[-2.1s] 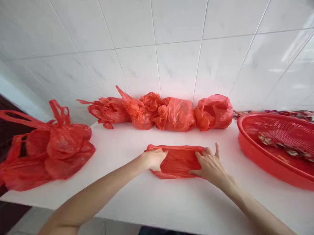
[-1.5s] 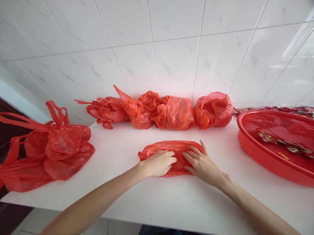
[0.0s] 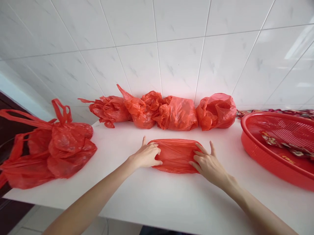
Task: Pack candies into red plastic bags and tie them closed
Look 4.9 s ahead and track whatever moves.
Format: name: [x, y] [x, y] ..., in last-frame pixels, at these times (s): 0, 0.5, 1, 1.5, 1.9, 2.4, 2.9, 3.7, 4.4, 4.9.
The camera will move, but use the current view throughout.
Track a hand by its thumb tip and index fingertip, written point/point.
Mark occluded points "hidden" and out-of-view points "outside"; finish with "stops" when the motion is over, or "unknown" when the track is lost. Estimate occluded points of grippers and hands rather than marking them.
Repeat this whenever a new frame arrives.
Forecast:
red plastic bag: [177, 156] [179, 158] [180, 160] [180, 158] [180, 162] [180, 162] [180, 163] [179, 162] stops
left hand: [161, 163]/[157, 160] [167, 161]/[170, 160] [166, 167]/[162, 161] [163, 154]/[167, 155] [164, 169]/[160, 155] [167, 168]/[172, 167] [168, 171]/[172, 161] [167, 173]/[172, 157] [159, 152]/[161, 152] [153, 142]/[152, 145]
right hand: [191, 159]/[196, 167] [188, 160]/[184, 154] [192, 169]/[191, 147] [191, 164]/[189, 147] [193, 172]/[193, 152] [192, 172]/[189, 153] [192, 176]/[187, 152] [187, 167]/[186, 153] [268, 125]/[268, 121] unknown

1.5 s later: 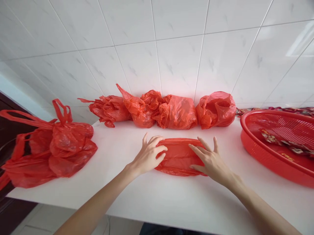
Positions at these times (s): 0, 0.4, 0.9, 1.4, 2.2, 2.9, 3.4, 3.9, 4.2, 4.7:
left hand: [163, 152]/[167, 153] [164, 167]/[160, 153] [167, 166]/[172, 165] [168, 170]/[172, 159] [167, 171]/[172, 156] [159, 151]/[161, 151] [152, 141]/[152, 144] [154, 145]/[154, 148] [154, 146]/[153, 148] [154, 148]/[155, 150]
right hand: [191, 162]/[188, 146] [193, 170]/[192, 150] [191, 170]/[189, 151] [191, 174]/[187, 151] [187, 166]/[186, 152] [267, 123]/[267, 118] unknown

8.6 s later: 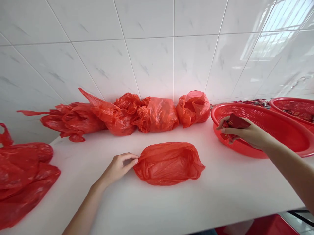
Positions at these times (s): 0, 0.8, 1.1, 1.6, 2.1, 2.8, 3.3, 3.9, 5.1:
red plastic bag: [169, 163] [174, 167] [173, 167] [172, 165] [172, 161] [170, 163] stops
handful of wrapped candies: [233, 129] [163, 169] [158, 172] [161, 173] stops
dark red patterned candy packet: [238, 121] [172, 147] [173, 148] [177, 160] [168, 157] [164, 161] [166, 161] [164, 157] [168, 160]
left hand: [139, 159]/[140, 160] [143, 157]/[143, 149] [141, 153]/[140, 146] [142, 151]/[143, 149] [148, 150]/[152, 146] [164, 164]/[167, 158] [163, 164]/[167, 159] [161, 162]/[159, 153] [166, 163]/[169, 160]
right hand: [220, 129]/[222, 127] [165, 155]/[166, 156] [165, 158]/[161, 159] [172, 169]/[171, 167] [174, 156]/[171, 158] [170, 160]/[167, 162] [170, 163]/[167, 162] [171, 161]/[169, 150] [167, 162]/[169, 162]

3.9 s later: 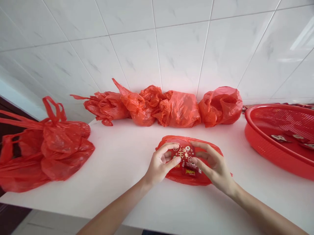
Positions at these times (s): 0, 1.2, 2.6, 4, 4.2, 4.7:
red plastic bag: [190, 161] [190, 161] [190, 161] [190, 155] [191, 152] [190, 148]
handful of wrapped candies: [187, 168] [187, 168] [187, 168] [187, 159] [188, 155] [188, 153]
dark red patterned candy packet: [184, 153] [189, 157] [191, 159] [183, 148] [185, 144] [185, 145]
left hand: [180, 158]/[179, 148] [186, 160]/[189, 157] [188, 158]/[188, 163] [175, 151]/[177, 143] stops
right hand: [193, 159]/[190, 147] [189, 159]/[189, 159] [193, 153]/[196, 159] [196, 159]/[195, 159] [196, 155]/[196, 154] [198, 152]/[201, 153]

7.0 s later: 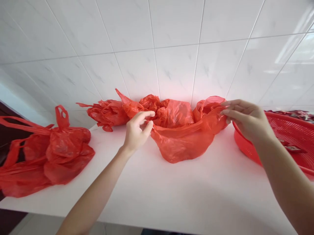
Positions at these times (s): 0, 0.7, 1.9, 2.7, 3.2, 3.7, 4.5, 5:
red plastic bag: [184, 140] [186, 148] [187, 137] [186, 137] [184, 137] [181, 131] [184, 134] [179, 134]
left hand: [152, 121]/[154, 114] [183, 106]/[186, 99] [171, 108]/[162, 98] [172, 124]/[170, 118] [169, 121]/[167, 122] [164, 117]/[162, 116] [171, 127]/[169, 119] [162, 116]/[163, 116]
right hand: [223, 111]/[223, 107] [210, 103]/[209, 97] [201, 112]/[194, 114] [204, 107]/[196, 114] [192, 127]/[191, 120] [198, 114]/[199, 118] [197, 114]/[198, 119] [206, 107]/[202, 113]

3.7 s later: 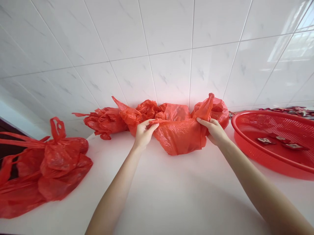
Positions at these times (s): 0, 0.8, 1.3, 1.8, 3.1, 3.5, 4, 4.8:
red plastic bag: [181, 136] [183, 139] [178, 140] [175, 142] [179, 154] [183, 157] [183, 157] [179, 157]
left hand: [161, 123]/[160, 121] [169, 132]/[168, 124] [160, 122]/[161, 122] [153, 119]/[152, 124] [164, 123]/[161, 128] [176, 132]/[176, 127] [173, 130]/[173, 129] [168, 128]/[175, 129]
right hand: [196, 117]/[197, 121] [195, 118]/[196, 122] [204, 110]/[200, 116] [207, 116]/[205, 119] [186, 133]/[185, 127] [176, 137]/[179, 137] [177, 145]/[174, 133] [176, 130]/[180, 136]

